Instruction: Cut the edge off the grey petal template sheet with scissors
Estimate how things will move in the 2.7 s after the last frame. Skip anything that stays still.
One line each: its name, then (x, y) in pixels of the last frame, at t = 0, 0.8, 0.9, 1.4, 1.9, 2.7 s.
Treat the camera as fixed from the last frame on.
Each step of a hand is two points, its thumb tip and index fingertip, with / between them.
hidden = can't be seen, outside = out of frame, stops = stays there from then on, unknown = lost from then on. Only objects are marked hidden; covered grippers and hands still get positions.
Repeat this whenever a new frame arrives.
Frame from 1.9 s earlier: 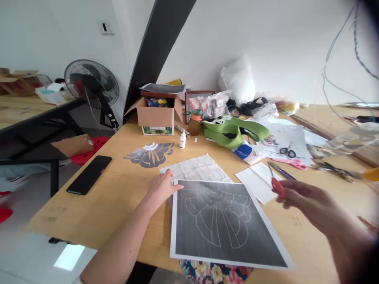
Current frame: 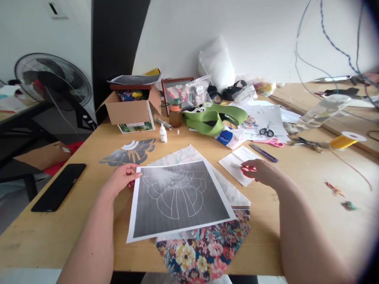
red-handled scissors: (247, 168) (242, 176) stops
grey petal template sheet: (177, 196) (180, 182) (179, 181) (181, 180) (182, 181) (180, 185)
left hand: (144, 174)/(140, 168) (148, 167)/(140, 169) (147, 166)/(140, 168) (143, 168)/(142, 161) (167, 186)/(170, 181) (166, 192)/(168, 185)
right hand: (245, 172)/(241, 169) (234, 174)/(233, 177) (229, 195)/(229, 199) (195, 224)/(199, 223) (198, 220)/(198, 227) (206, 172)/(203, 167)

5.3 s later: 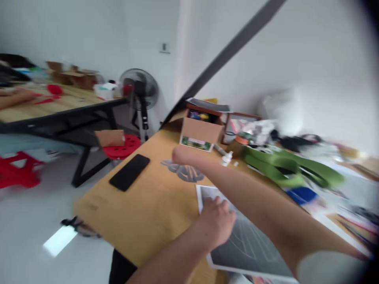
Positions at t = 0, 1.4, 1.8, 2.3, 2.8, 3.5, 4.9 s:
small paper petal cutout: hidden hidden hidden (182, 154) (263, 207) (264, 216) (260, 217)

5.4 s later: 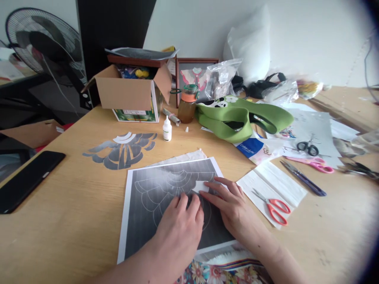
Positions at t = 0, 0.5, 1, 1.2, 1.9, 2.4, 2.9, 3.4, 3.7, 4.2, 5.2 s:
left hand: (200, 220)/(200, 204) (199, 219)/(201, 200) (201, 221)/(201, 198) (202, 221)/(202, 199) (202, 222)/(202, 199) (201, 220)/(201, 198) (202, 221)/(202, 198) (203, 218)/(200, 198) (204, 221)/(201, 198) (201, 218)/(200, 198) (202, 221)/(195, 211)
right hand: (221, 200)/(200, 193) (221, 199)/(200, 191) (226, 196)/(206, 190) (224, 196)/(206, 190) (226, 197)/(208, 184) (227, 196)/(208, 182) (226, 197)/(207, 184) (212, 194)/(205, 182) (211, 194)/(205, 183) (210, 187)/(206, 183) (194, 184)/(205, 179)

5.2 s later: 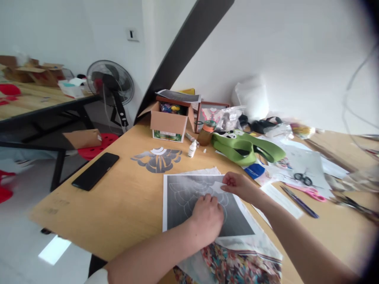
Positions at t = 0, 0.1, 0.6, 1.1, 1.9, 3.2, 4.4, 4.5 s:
small paper petal cutout: (218, 187) (213, 183) (178, 177) (142, 163) hidden hidden hidden hidden
small paper petal cutout: (172, 155) (172, 155) (172, 155) hidden hidden (175, 157) (164, 156) (158, 159)
left hand: (222, 217)/(216, 210) (222, 219)/(216, 210) (177, 187)/(177, 185) (139, 163)/(136, 167) (127, 160)/(128, 164) (142, 167)/(141, 167) (148, 168)/(148, 168) (146, 166)/(146, 167)
right hand: (218, 188)/(225, 186) (213, 183)/(220, 181) (179, 179)/(179, 173) (147, 160)/(153, 161) (147, 157)/(146, 156) (172, 156)/(175, 156) (161, 159)/(164, 159) (154, 163)/(159, 163)

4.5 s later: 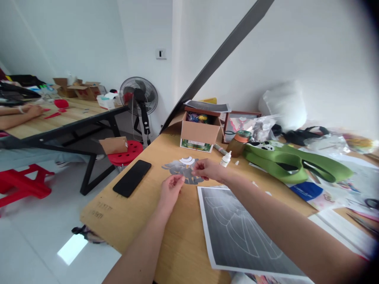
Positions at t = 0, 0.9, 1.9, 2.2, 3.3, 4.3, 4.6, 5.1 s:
small paper petal cutout: hidden hidden (172, 176) (190, 189) (230, 206) (225, 203) stops
small paper petal cutout: (193, 170) (175, 167) (180, 172) (196, 184) (226, 197) (228, 199) stops
left hand: (185, 177)/(183, 178) (163, 173)/(161, 174) (174, 177)/(174, 177) (191, 190)/(191, 189) (234, 205)/(225, 202) (231, 199)/(223, 200) stops
right hand: (191, 174)/(196, 174) (180, 169)/(176, 164) (186, 164)/(185, 165) (202, 185)/(201, 189) (243, 207)/(238, 215) (232, 208)/(234, 214) stops

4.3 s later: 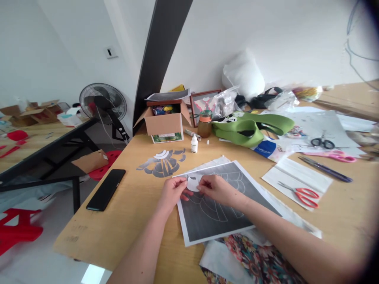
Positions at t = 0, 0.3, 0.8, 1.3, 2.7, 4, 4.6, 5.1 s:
left hand: (193, 180)/(190, 182) (193, 181)/(190, 183) (194, 182)/(191, 183) (194, 183)/(190, 184) (195, 183)/(191, 184) (194, 185)/(190, 183) (193, 184)/(189, 186) (197, 188)/(192, 191)
right hand: (199, 187)/(202, 192) (199, 186)/(203, 191) (199, 185)/(204, 190) (200, 185)/(203, 190) (200, 185)/(204, 191) (201, 180)/(201, 185) (200, 189)/(194, 187) (196, 187)/(200, 191)

